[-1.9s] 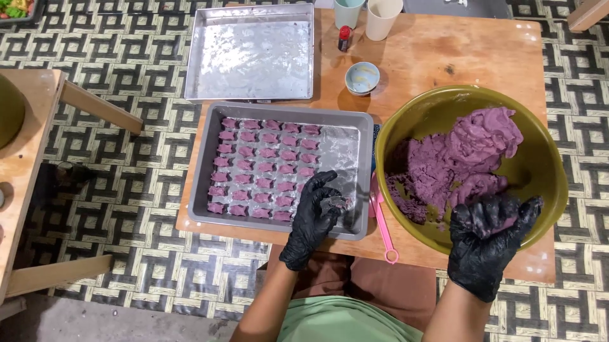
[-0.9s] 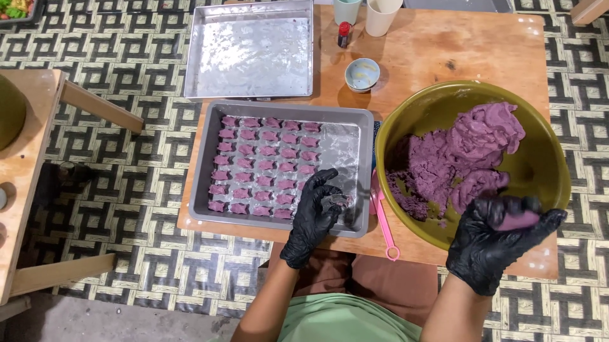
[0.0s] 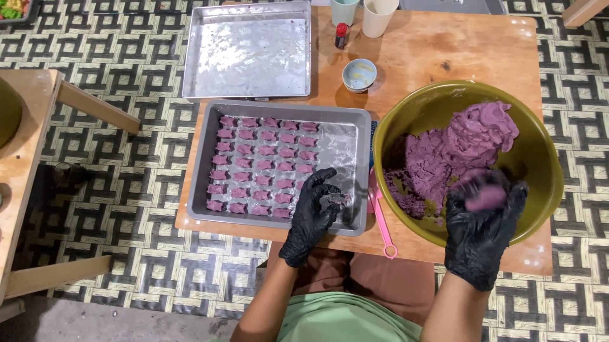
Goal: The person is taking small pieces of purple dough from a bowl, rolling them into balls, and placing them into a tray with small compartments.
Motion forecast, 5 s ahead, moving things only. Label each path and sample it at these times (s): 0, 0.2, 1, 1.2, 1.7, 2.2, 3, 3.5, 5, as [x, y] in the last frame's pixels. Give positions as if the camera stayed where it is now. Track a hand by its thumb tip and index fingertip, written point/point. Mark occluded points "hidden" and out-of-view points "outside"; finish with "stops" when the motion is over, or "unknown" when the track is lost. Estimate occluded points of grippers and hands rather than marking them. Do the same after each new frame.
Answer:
handful of purple dough: [485, 197] [463, 170] [478, 174] [501, 197] [487, 202] [480, 199] [479, 181] [460, 175] [476, 177]
left hand: [339, 201]/[339, 190] [338, 202]/[340, 189] [339, 204]/[342, 191] [339, 202]/[342, 189] [336, 204]/[341, 191] [339, 202]/[342, 189] [340, 201]/[342, 190] [340, 203]/[333, 172] [342, 201]/[344, 187]
right hand: [521, 187]/[497, 169] [480, 175]/[481, 155] [482, 173]/[486, 159] [535, 193]/[501, 156] [523, 185]/[507, 176] [498, 185]/[497, 168] [492, 181]/[490, 160] [465, 175]/[460, 170] [504, 178]/[500, 173]

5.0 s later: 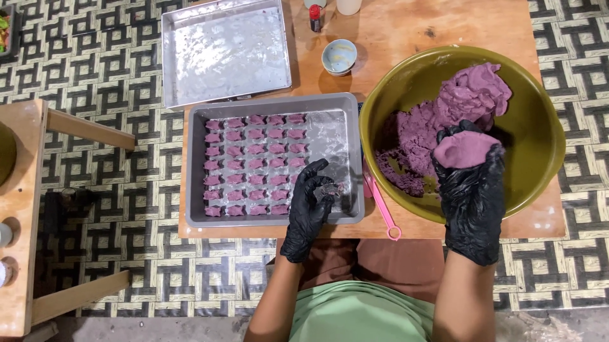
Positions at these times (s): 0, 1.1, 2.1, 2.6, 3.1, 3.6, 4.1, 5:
small metal cookie cutter: [333, 189] [335, 189] [442, 156] [446, 153] [449, 152] [455, 152] [450, 148] [443, 148]
handful of purple dough: [464, 149] [462, 147] [449, 151] [455, 148] [456, 148] [463, 147] [462, 145] [453, 144]
left hand: [329, 193]/[331, 178] [332, 193]/[331, 174] [445, 164]/[431, 133] [441, 161]/[437, 134] [451, 165]/[437, 126] [450, 161]/[445, 141] [452, 159]/[447, 140] [443, 161]/[438, 132]
right hand: [492, 147]/[489, 142] [459, 155]/[470, 132] [450, 165]/[466, 152] [468, 148]/[454, 144] [473, 138]/[453, 132] [487, 143]/[464, 132] [481, 144]/[467, 133] [465, 154]/[471, 138]

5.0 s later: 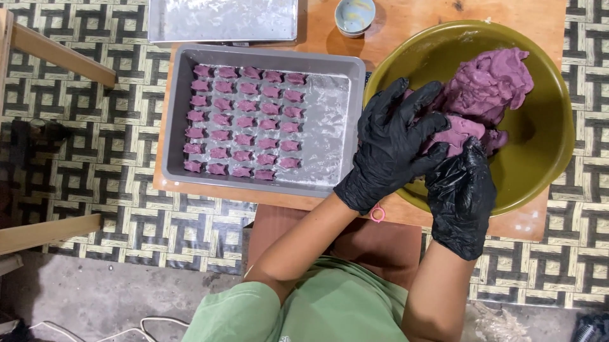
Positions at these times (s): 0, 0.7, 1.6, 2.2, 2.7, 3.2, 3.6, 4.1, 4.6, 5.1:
small metal cookie cutter: [450, 135] [453, 134] [448, 134] [446, 135] [435, 139] [328, 153] [312, 166] [285, 181] [279, 177] [278, 181]
handful of purple dough: [460, 133] [463, 129] [458, 126] [456, 128] [468, 129] [492, 136] [482, 146] stops
purple cut-out cookie: hidden hidden hidden hidden [436, 140] [328, 154] [311, 167] [285, 181] [277, 178] [277, 184]
left hand: [447, 149]/[449, 117] [447, 148]/[451, 116] [444, 144]/[440, 109] [452, 158]/[445, 101] [448, 155]/[438, 113] [330, 159]/[326, 142] [311, 173]/[306, 155] [288, 184]/[280, 157] [266, 184]/[266, 171] [276, 186]/[276, 172]
right hand: [470, 146]/[478, 130] [455, 144]/[481, 128] [433, 145]/[474, 127] [425, 145]/[467, 128] [484, 135]/[484, 121] [534, 147]/[538, 124] [422, 170]/[428, 156] [298, 186]/[295, 169] [283, 185]/[283, 170] [283, 188]/[280, 172]

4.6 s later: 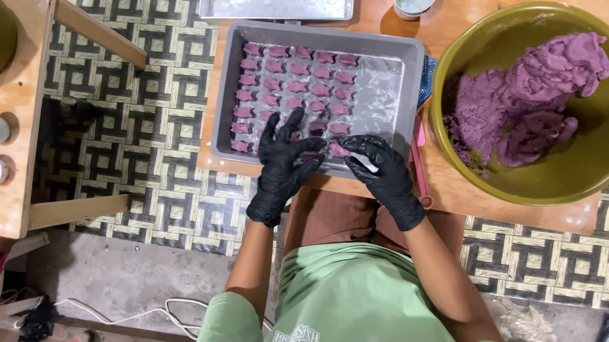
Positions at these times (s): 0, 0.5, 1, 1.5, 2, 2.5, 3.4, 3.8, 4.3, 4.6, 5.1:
small metal cookie cutter: [335, 149] [331, 155] [329, 156] [329, 157] [327, 157] [326, 156] [285, 117] [276, 111] [279, 111] [279, 112] [270, 113]
purple cut-out cookie: [338, 149] [334, 156] [332, 158] hidden hidden hidden [332, 157] [327, 156] [329, 157] [328, 150] [328, 150]
left hand: [322, 156]/[322, 142] [329, 160]/[329, 145] [321, 159]/[323, 145] [319, 157]/[320, 151] [322, 154]/[319, 153] [319, 155]/[319, 151] [295, 119]/[286, 108] [284, 113]/[268, 101] [286, 114]/[271, 103] [286, 114]/[271, 103] [274, 114]/[264, 105]
right hand: [343, 156]/[345, 140] [341, 160]/[339, 144] [336, 161]/[336, 146] [345, 161]/[335, 151] [335, 158]/[338, 153] [346, 157]/[334, 150] [349, 144]/[347, 129] [326, 148]/[328, 131] [328, 161]/[330, 147] [336, 139]/[336, 129] [385, 159]/[380, 124]

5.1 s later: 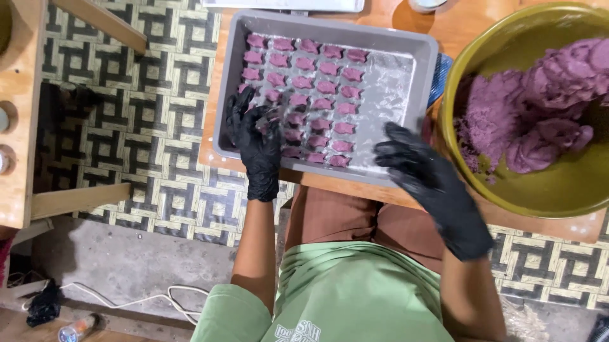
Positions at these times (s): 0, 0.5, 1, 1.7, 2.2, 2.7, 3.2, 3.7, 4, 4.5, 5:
small metal cookie cutter: [274, 115] [392, 166] [397, 160] [391, 158] [396, 155] [399, 153] [409, 141] stops
handful of purple dough: hidden hidden hidden [475, 121] [550, 79] [579, 67] [521, 84] [554, 75] [510, 83] [495, 83] [515, 80]
left hand: [279, 117]/[268, 106] [392, 169]/[389, 154] [401, 164]/[396, 148] [396, 164]/[390, 149] [397, 160]/[390, 143] [397, 159]/[393, 140] [410, 147]/[406, 130] [410, 146]/[408, 129] stops
right hand: [393, 170]/[390, 134] outside [476, 116]/[485, 99] [465, 132]/[468, 102] [556, 81]/[540, 60] [577, 67]/[569, 48] [544, 80]/[537, 67] [536, 82]/[549, 53] [511, 97]/[522, 61] [465, 111]/[463, 90] [496, 94]/[513, 50]

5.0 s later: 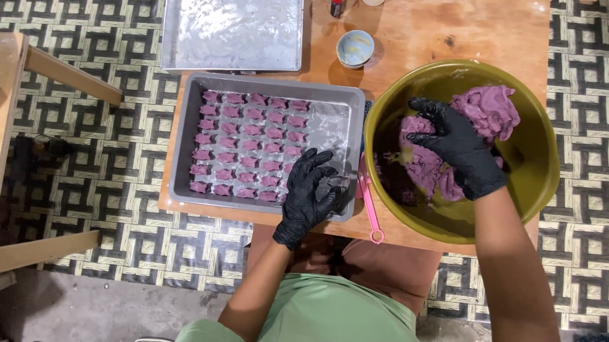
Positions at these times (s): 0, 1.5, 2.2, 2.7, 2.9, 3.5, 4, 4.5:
handful of purple dough: [417, 128] [441, 100] [451, 123] [459, 113] [475, 122] [505, 118] [439, 138] [460, 155]
right hand: [404, 140]/[412, 104] [449, 108]/[437, 90] [463, 95]/[443, 100] [476, 91]/[456, 89] [489, 87]/[476, 115] [561, 105]/[517, 75] [475, 128]/[459, 133] [498, 137]/[477, 139]

